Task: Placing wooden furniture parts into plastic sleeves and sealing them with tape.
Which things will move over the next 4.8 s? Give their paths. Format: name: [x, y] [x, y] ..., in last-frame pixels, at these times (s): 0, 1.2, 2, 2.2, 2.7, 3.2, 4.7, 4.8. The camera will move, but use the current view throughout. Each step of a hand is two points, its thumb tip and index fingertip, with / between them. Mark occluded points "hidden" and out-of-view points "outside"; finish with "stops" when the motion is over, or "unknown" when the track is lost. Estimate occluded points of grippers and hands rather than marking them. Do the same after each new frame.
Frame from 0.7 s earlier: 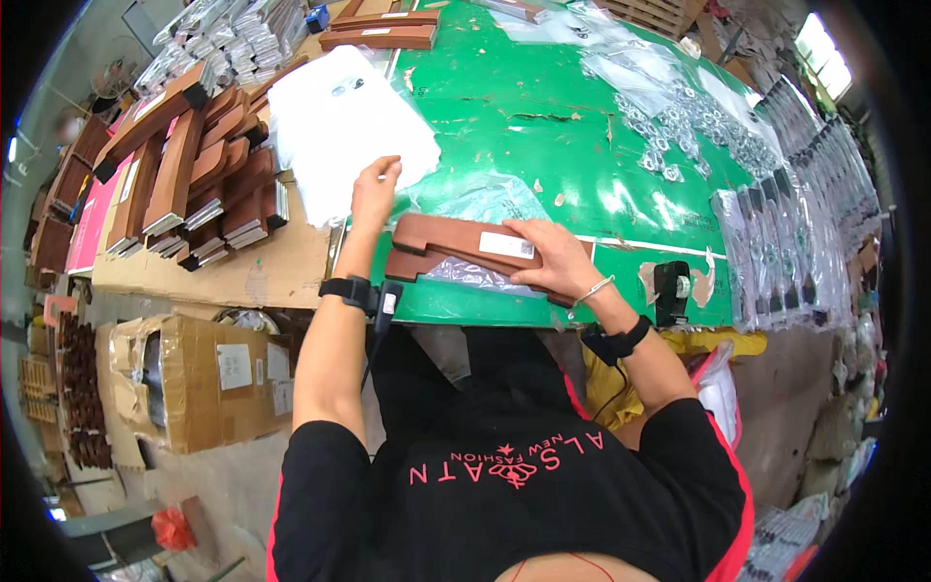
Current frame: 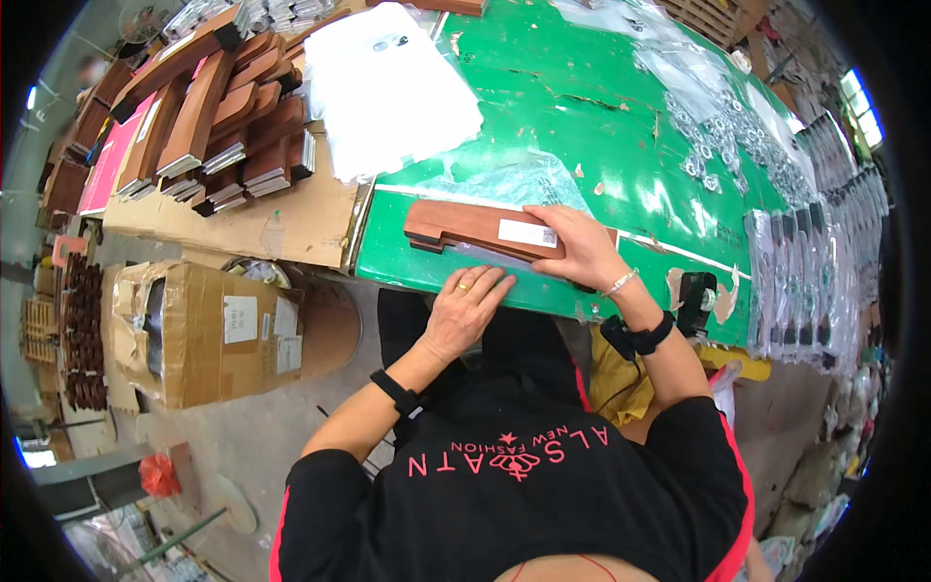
brown wooden part with white label: [495, 231] [575, 155] [542, 214] [545, 208] stops
small translucent plastic sheet: [495, 186] [524, 260] [545, 256] [545, 256] [545, 256] [545, 256] hidden hidden
left hand: [495, 303]/[509, 276] [501, 291]/[507, 285] [393, 126]/[388, 113] [407, 131]/[397, 125] [398, 117]/[388, 119] [371, 84]/[369, 93] [328, 126]/[317, 121] [317, 113]/[307, 109]
right hand: [539, 269]/[529, 211] [589, 231]/[608, 163] [565, 263]/[557, 204] [565, 252]/[569, 193] [571, 233]/[573, 196] [571, 231]/[573, 198] [419, 92]/[421, 68] [412, 77]/[413, 51]

